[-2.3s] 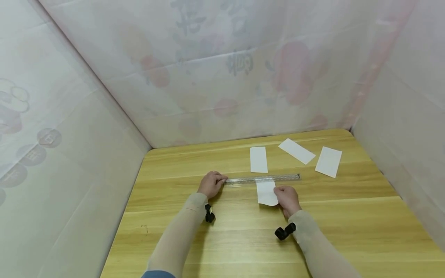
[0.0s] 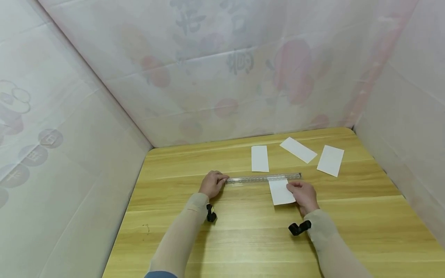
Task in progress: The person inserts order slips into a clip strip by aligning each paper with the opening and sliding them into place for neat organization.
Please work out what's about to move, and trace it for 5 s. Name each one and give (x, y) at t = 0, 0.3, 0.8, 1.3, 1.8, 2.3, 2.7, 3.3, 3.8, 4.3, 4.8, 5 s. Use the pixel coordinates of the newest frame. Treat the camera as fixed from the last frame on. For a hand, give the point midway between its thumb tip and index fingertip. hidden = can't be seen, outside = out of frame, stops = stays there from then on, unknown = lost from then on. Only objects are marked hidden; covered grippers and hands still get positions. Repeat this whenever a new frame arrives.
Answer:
white paper slip: (281, 192) (280, 190) (283, 188) (285, 188) (287, 188) (290, 187) (292, 186) (294, 186) (294, 186) (296, 193) stops
right hand: (295, 185) (295, 185) (297, 185) (300, 185) (302, 185) (306, 185) (307, 185) (309, 185) (309, 185) (316, 186) (307, 195) (306, 197)

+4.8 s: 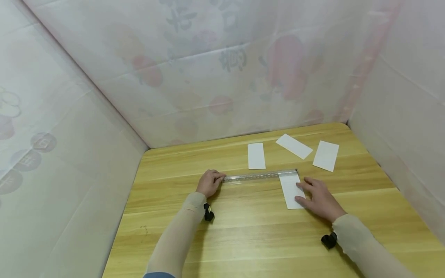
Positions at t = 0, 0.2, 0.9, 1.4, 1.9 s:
right hand: (304, 191) (303, 193) (303, 191) (304, 169) (300, 170)

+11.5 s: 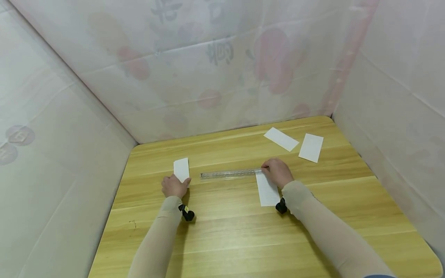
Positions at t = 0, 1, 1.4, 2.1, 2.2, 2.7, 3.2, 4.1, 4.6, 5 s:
white paper slip: (181, 171) (181, 176) (182, 178) (200, 190) (204, 192) (206, 194) (207, 192) stops
left hand: (189, 181) (183, 178) (182, 181) (203, 195) (206, 198) (209, 199) (209, 196) (208, 192) (205, 189) (206, 189)

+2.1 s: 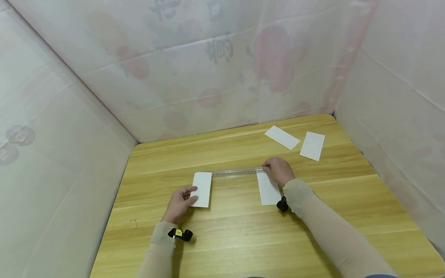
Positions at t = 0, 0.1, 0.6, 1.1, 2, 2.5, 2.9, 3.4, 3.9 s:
white paper slip: (201, 189) (204, 191) (207, 193) (207, 191) (207, 189) (207, 190) (208, 189) stops
left hand: (203, 194) (207, 197) (209, 198) (210, 195) (209, 192) (206, 188) (207, 188) (208, 188) (211, 187)

